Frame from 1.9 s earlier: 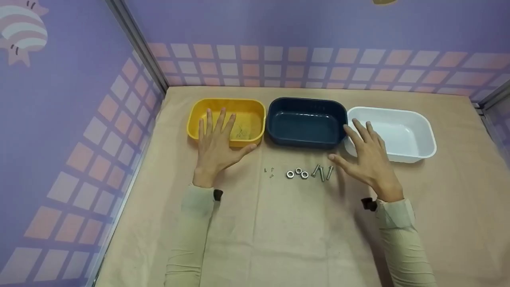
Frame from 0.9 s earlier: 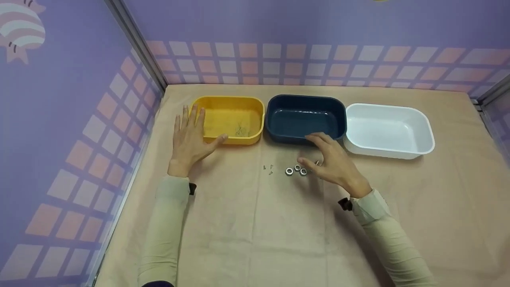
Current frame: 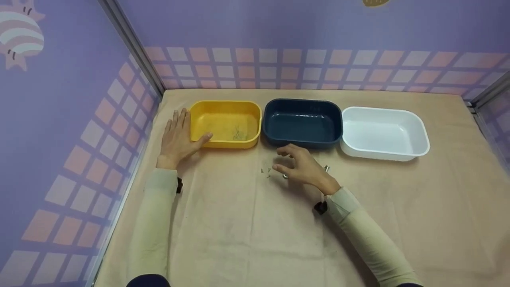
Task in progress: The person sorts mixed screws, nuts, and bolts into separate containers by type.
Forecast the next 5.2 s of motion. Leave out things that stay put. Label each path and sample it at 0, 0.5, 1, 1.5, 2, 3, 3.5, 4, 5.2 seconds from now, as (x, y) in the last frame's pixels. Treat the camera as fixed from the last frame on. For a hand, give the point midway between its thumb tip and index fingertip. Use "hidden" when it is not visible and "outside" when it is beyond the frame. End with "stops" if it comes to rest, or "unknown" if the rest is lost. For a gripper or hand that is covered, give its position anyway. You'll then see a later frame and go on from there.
small silver screw: (269, 170) (269, 170) (268, 169) (268, 170) (268, 169) (260, 151) (248, 136) (234, 127) (230, 113)
right hand: (272, 157) (266, 159) (265, 166) (264, 168) (265, 167) (257, 148) (245, 134) (232, 125) (227, 109)

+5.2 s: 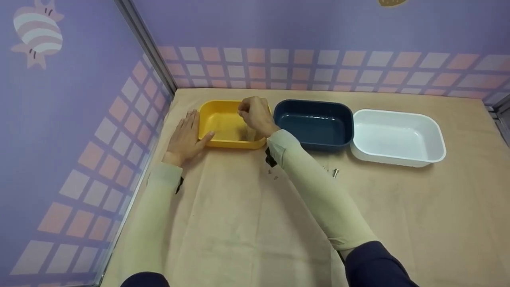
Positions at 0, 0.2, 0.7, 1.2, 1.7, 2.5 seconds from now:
small silver screw: (239, 113) (238, 119) (237, 136) stops
right hand: (236, 109) (236, 108) (237, 108) (241, 111) (246, 115) (254, 134)

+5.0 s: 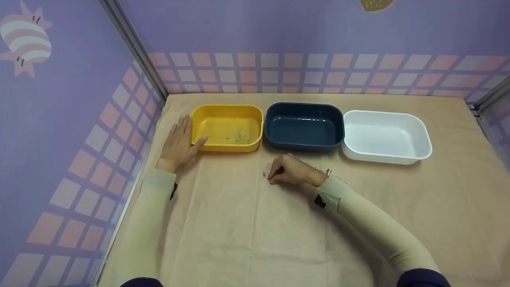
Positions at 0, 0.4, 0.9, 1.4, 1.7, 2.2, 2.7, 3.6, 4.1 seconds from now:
small silver screw: (269, 180) (269, 180) (268, 178) (265, 166) (263, 162) (261, 157) (253, 149) (245, 131) (234, 121)
right hand: (266, 178) (267, 178) (266, 173) (264, 165) (263, 162) (259, 156) (250, 147) (242, 130) (232, 120)

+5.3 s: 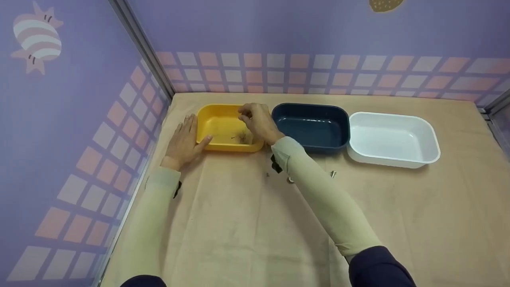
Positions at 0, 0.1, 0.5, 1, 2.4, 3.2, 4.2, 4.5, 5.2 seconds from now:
small silver screw: (268, 175) (268, 175) (268, 175) (268, 175) (268, 175) (268, 175) (266, 175) (265, 174) (264, 165)
right hand: (236, 113) (236, 114) (240, 115) (241, 124) (253, 150) (262, 168) (262, 173) (263, 172) (263, 162)

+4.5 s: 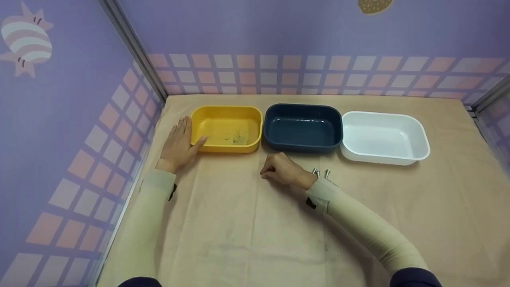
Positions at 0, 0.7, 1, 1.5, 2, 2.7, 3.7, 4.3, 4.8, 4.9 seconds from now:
small silver screw: (261, 175) (259, 165) (258, 161) (255, 156) (251, 149) (241, 135) (233, 125) (232, 118) stops
right hand: (258, 172) (258, 162) (257, 160) (253, 155) (249, 147) (239, 134) (231, 123) (230, 116) stops

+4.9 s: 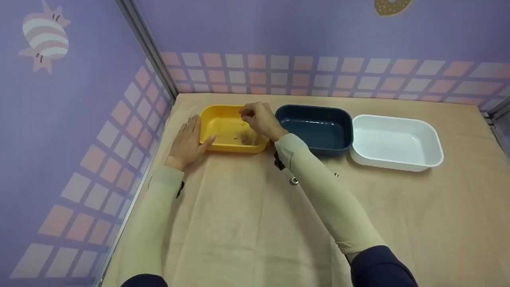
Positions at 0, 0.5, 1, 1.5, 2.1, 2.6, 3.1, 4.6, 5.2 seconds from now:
small silver screw: (242, 120) (248, 136) (248, 136) (248, 136) (248, 136) hidden hidden hidden hidden
right hand: (238, 114) (241, 113) (249, 114) (257, 117) (268, 128) (282, 139) (293, 146) (302, 177) (304, 181)

